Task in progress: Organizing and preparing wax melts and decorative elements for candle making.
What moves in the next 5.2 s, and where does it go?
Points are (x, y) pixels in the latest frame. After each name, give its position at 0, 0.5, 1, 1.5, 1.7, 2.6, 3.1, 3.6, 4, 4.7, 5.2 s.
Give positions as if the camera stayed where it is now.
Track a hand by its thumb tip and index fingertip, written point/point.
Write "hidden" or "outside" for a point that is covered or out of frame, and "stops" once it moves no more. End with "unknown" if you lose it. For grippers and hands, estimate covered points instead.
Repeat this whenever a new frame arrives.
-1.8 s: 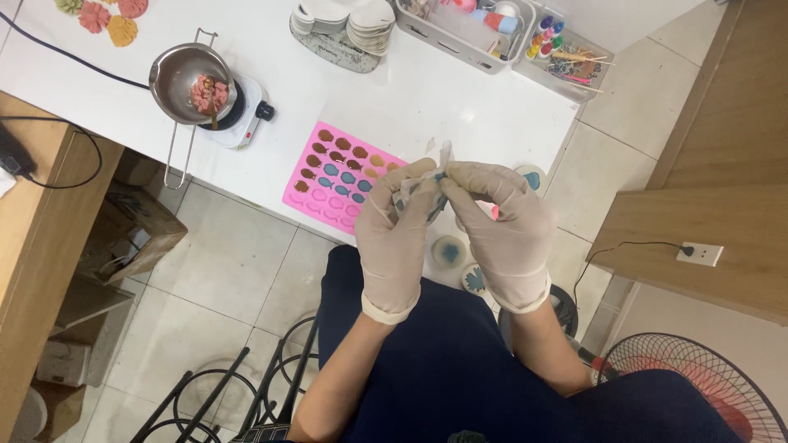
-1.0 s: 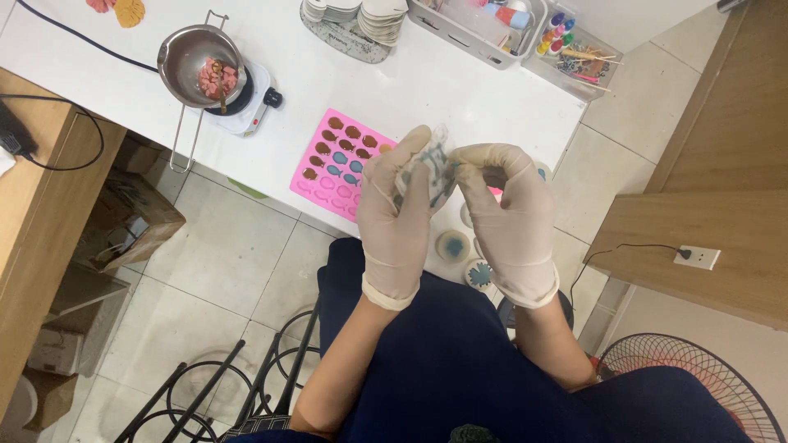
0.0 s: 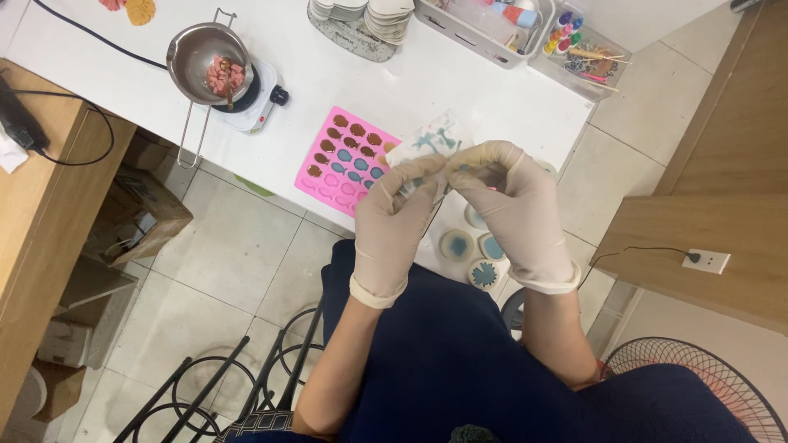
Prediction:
white tissue with blue wax spots: (427, 143) (430, 162) (429, 172) (427, 175) (425, 179) (441, 175) (436, 179) (421, 164) (420, 169) (431, 171) (429, 157)
left hand: (435, 182)/(442, 161) (427, 193)/(385, 127) (433, 187)/(420, 174) (443, 188)/(432, 157) (441, 189)/(432, 161) (423, 160)/(426, 152) (413, 162)/(415, 147) (431, 164)/(414, 155) (430, 168)/(411, 156) (410, 161)/(420, 138) (440, 172)/(431, 130)
right hand: (457, 182)/(457, 164) (511, 162)/(509, 143) (462, 176)/(467, 150) (448, 181)/(457, 156) (447, 179)/(452, 161) (493, 149)/(483, 151) (503, 150)/(479, 146) (443, 173)/(451, 145) (444, 175)/(447, 159) (496, 148)/(479, 149) (446, 166)/(453, 145)

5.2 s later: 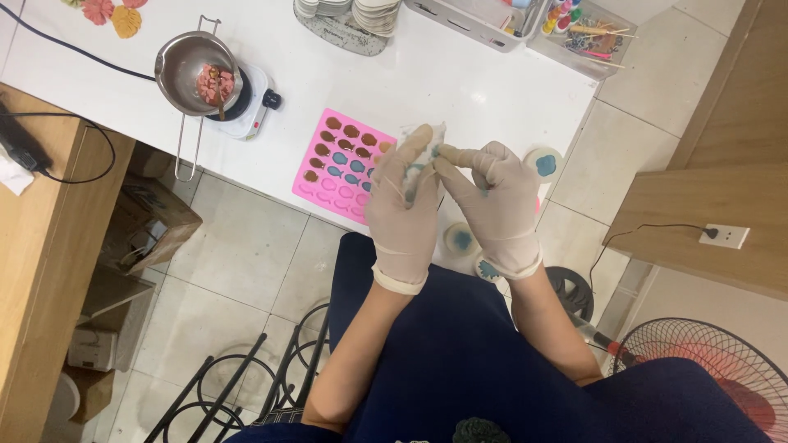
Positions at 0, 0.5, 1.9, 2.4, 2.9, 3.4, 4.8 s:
white tissue with blue wax spots: (422, 160) (422, 161) (382, 190) (364, 252) (280, 269) (186, 300) hidden
green plastic trash bag: hidden hidden hidden (253, 196) (253, 196) (253, 196) (331, 182)
left hand: (434, 175)/(422, 133) (413, 168)/(400, 123) (357, 192)/(365, 162) (359, 270)/(350, 230) (268, 265)/(271, 250) (181, 307)/(176, 288) (285, 314)/(292, 312)
right hand: (440, 167)/(446, 147) (491, 151)/(480, 153) (628, 127)/(597, 110) (532, 126)/(475, 123) (293, 275)/(281, 241) (199, 306)/(192, 285) (338, 210)/(334, 205)

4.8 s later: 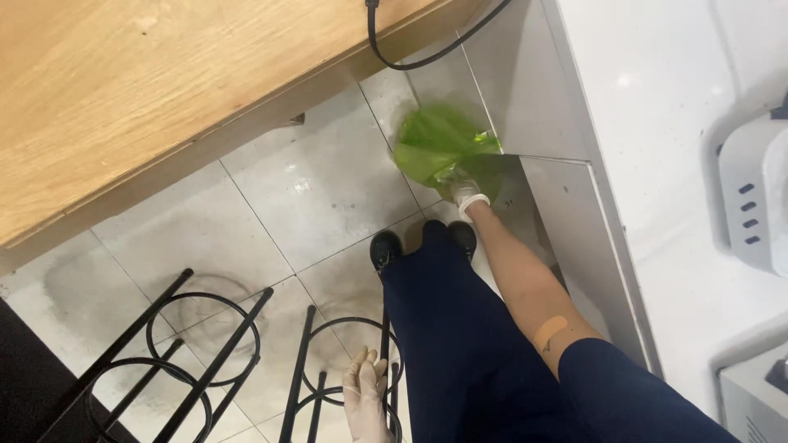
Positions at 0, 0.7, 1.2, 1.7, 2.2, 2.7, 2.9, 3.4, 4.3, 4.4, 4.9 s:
green plastic trash bag: (441, 148) (432, 162) (411, 157) (448, 154) (448, 154) hidden hidden hidden hidden hidden hidden
left hand: (362, 360)/(363, 349) (375, 388)/(362, 371) (379, 374)/(370, 357) (431, 409)/(430, 372) outside/(726, 418) outside unknown
right hand: (454, 202)/(451, 192) (425, 238)/(449, 211) (418, 234)/(437, 206) (468, 328)/(461, 299) outside outside outside unknown

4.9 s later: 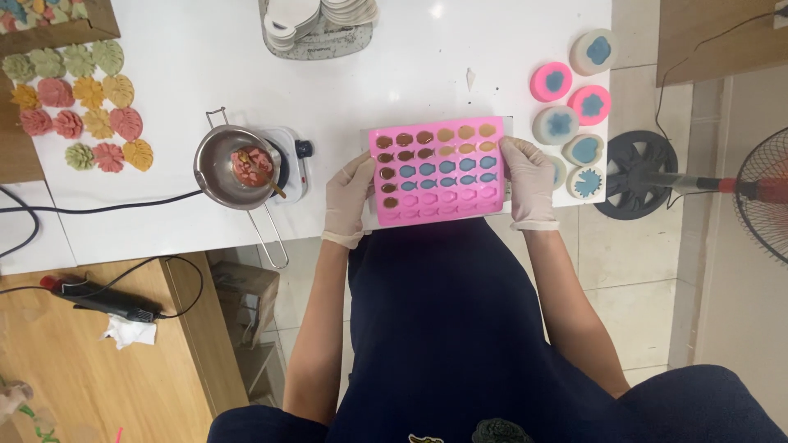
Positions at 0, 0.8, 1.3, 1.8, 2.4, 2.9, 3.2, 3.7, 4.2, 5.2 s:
small white paper scrap: (469, 79) (469, 79) (469, 79) (469, 79) (469, 79) (469, 79) (469, 79) (469, 79) (469, 79) (476, 61)
left hand: (369, 164)/(375, 153) (366, 141)/(378, 135) (366, 138)/(376, 134) (366, 139)/(375, 136) (366, 141)/(377, 138) (368, 143)/(378, 142) (366, 144)/(379, 141) (370, 145)/(379, 143) (366, 143)/(379, 141) (333, 211)/(344, 200)
right hand: (507, 142)/(503, 140) (508, 138)/(502, 136) (507, 136)/(502, 135) (508, 134)/(502, 134) (510, 136)/(501, 136) (509, 136)/(498, 135) (512, 134)/(502, 133) (506, 137)/(501, 134) (515, 134)/(503, 134) (457, 72)/(468, 61)

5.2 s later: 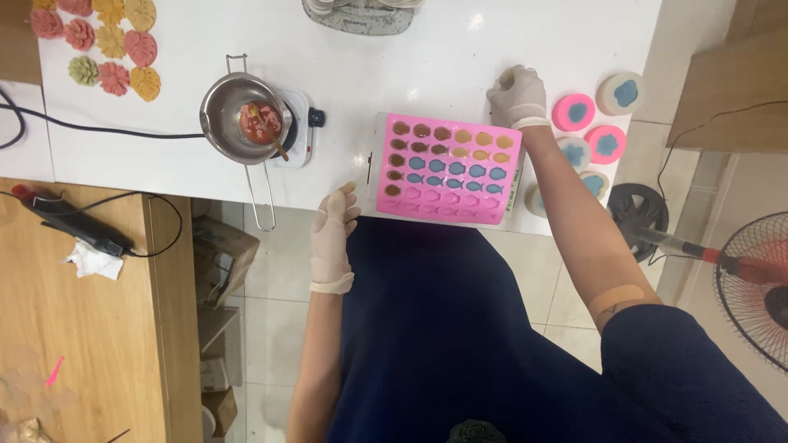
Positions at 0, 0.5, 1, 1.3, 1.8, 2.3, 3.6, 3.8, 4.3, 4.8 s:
small white paper scrap: (513, 84) (520, 75) (479, 154) (449, 163) (454, 154) (449, 149) (454, 147) (447, 144) stops
left hand: (337, 194)/(351, 186) (344, 179)/(354, 172) (378, 157)/(392, 150) (378, 161)/(393, 153) (380, 168)/(395, 164) stops
right hand: (492, 92)/(504, 84) (517, 78)/(518, 68) (483, 166)/(485, 150) (460, 170)/(461, 161) (455, 165)/(467, 155) (450, 155)/(461, 150) (455, 157)/(463, 145) (450, 155)/(458, 139) (446, 153)/(452, 138) (445, 154)/(450, 138)

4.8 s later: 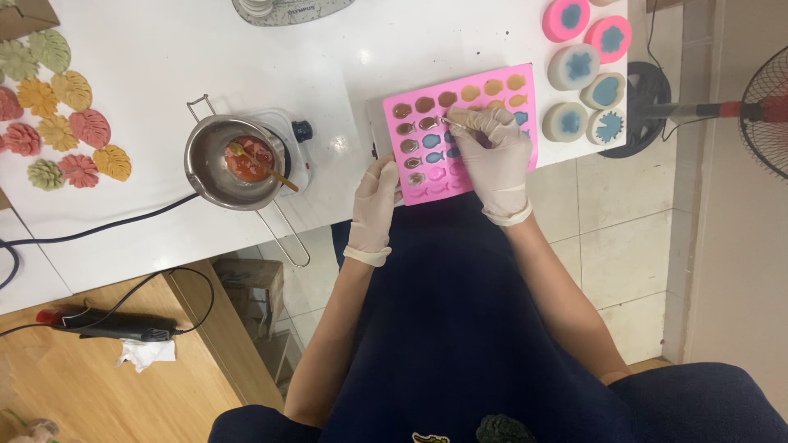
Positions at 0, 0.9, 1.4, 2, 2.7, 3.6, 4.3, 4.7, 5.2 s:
small white paper scrap: (448, 121) (447, 123) (447, 125) (450, 122) (451, 125) (444, 124) (453, 140) (457, 159) (455, 176)
right hand: (454, 129)/(454, 111) (453, 131)/(453, 115) (456, 133)/(456, 117) (454, 128)/(455, 115) (455, 131)/(453, 117) (450, 133)/(450, 114) (461, 148)/(459, 134) (466, 165)/(465, 151) (451, 181)/(459, 177)

